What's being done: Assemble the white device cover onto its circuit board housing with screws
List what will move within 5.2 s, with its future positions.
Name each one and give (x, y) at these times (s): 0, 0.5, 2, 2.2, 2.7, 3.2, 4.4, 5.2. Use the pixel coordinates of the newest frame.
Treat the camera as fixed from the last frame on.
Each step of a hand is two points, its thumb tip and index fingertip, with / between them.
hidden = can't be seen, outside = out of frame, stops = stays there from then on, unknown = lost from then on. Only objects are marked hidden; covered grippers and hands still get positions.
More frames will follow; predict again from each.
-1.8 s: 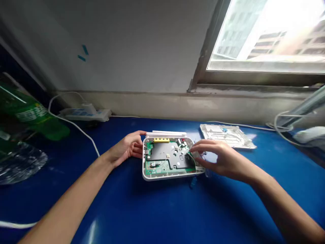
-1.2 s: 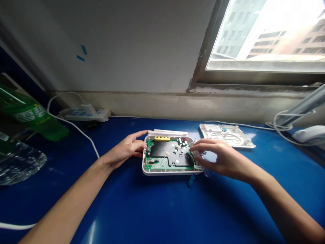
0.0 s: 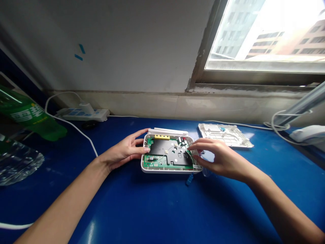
white device housing with green circuit board: (170, 153) (170, 153) (165, 142) (166, 143) (165, 148) (162, 150) (167, 148) (166, 146)
left hand: (152, 149)/(151, 129) (154, 147)/(151, 130) (149, 138)/(148, 119) (148, 138)/(148, 119) (149, 131)/(147, 118) (152, 134)/(143, 117) (153, 149)/(153, 124) (155, 142)/(154, 128)
right hand: (194, 157)/(187, 153) (194, 157)/(187, 153) (171, 131)/(168, 129) (171, 131)/(167, 131) (171, 135)/(170, 135) (166, 136)/(165, 137) (168, 133)/(166, 126) (197, 138)/(194, 135)

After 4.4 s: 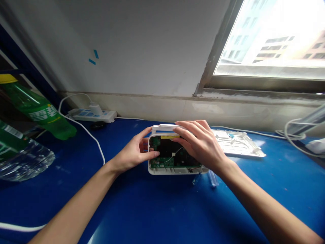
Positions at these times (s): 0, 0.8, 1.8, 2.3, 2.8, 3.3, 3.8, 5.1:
white device housing with green circuit board: (176, 153) (173, 151) (171, 149) (171, 149) (169, 148) (167, 148) (169, 156) (173, 151)
left hand: (162, 153)/(161, 128) (163, 146)/(162, 131) (167, 160)/(158, 127) (168, 161)/(158, 131) (165, 158)/(155, 128) (163, 160)/(156, 132) (162, 164)/(153, 141) (200, 176)/(219, 180)
right hand: (177, 138)/(175, 131) (206, 145)/(203, 141) (195, 163)/(191, 142) (194, 161)/(196, 151) (201, 159)/(195, 150) (207, 153)/(209, 152) (213, 171)/(207, 160) (237, 157)/(233, 140)

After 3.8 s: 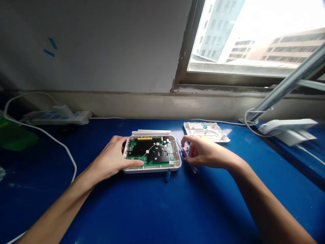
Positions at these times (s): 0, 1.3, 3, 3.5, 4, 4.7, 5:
white device housing with green circuit board: (151, 152) (154, 147) (155, 152) stops
white perforated device cover: (206, 132) (206, 133) (114, 129) (119, 133) (124, 129) (126, 131) (125, 133)
small blue cable connector: (168, 176) (168, 176) (168, 176) (158, 157) (154, 126) (154, 137) (153, 131)
left hand: (142, 161)/(133, 140) (174, 167)/(191, 168) (118, 128)/(123, 123) (122, 132)/(124, 127) (132, 131)/(132, 121) stops
right hand: (188, 160)/(183, 151) (209, 144)/(206, 130) (176, 171)/(168, 160) (162, 161)/(164, 156) (159, 128)/(157, 127) (162, 132)/(160, 135) (161, 131)/(155, 128)

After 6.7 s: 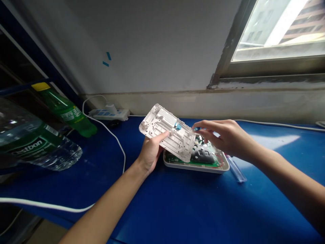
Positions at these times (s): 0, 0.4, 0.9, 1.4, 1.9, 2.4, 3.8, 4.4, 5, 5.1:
small blue cable connector: (196, 130) (194, 129) (196, 129) (194, 127) (190, 129) (189, 129) stops
left hand: (171, 131)/(169, 122) (173, 130)/(173, 121) (168, 129)/(168, 115) (159, 123)/(166, 114) (154, 123)/(162, 113) (153, 123)/(162, 113) (144, 117)/(159, 110) (145, 117)/(158, 110) (148, 119)/(160, 112) (148, 120)/(160, 112)
right hand: (197, 133)/(193, 130) (197, 131)/(188, 125) (198, 131)/(192, 128) (198, 130)/(195, 125) (198, 133)/(195, 132) (195, 131)/(197, 133) (194, 131)/(192, 132) (195, 132)/(191, 132) (198, 131)/(193, 133) (199, 131)/(193, 132)

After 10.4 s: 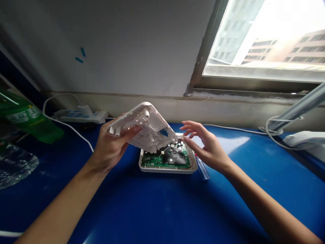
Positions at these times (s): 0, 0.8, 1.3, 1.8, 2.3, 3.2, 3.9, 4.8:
white device housing with green circuit board: (168, 155) (168, 155) (168, 155) (168, 155) (168, 155) (168, 157) (165, 161) (167, 159)
white perforated device cover: (144, 129) (162, 132) (166, 139) (167, 148) (167, 152) (167, 154) (165, 159) (168, 157)
left hand: (143, 128)/(138, 117) (139, 121)/(144, 112) (151, 134)/(147, 119) (157, 145)/(151, 129) (156, 148)/(151, 135) (158, 161)/(155, 138) (154, 167)/(153, 142) (179, 179)/(186, 155)
right hand: (184, 139)/(183, 123) (186, 141)/(184, 135) (182, 159)/(181, 131) (184, 171)/(178, 139) (184, 176)/(176, 142) (181, 170)/(176, 147) (190, 153)/(186, 146) (194, 150)/(196, 148)

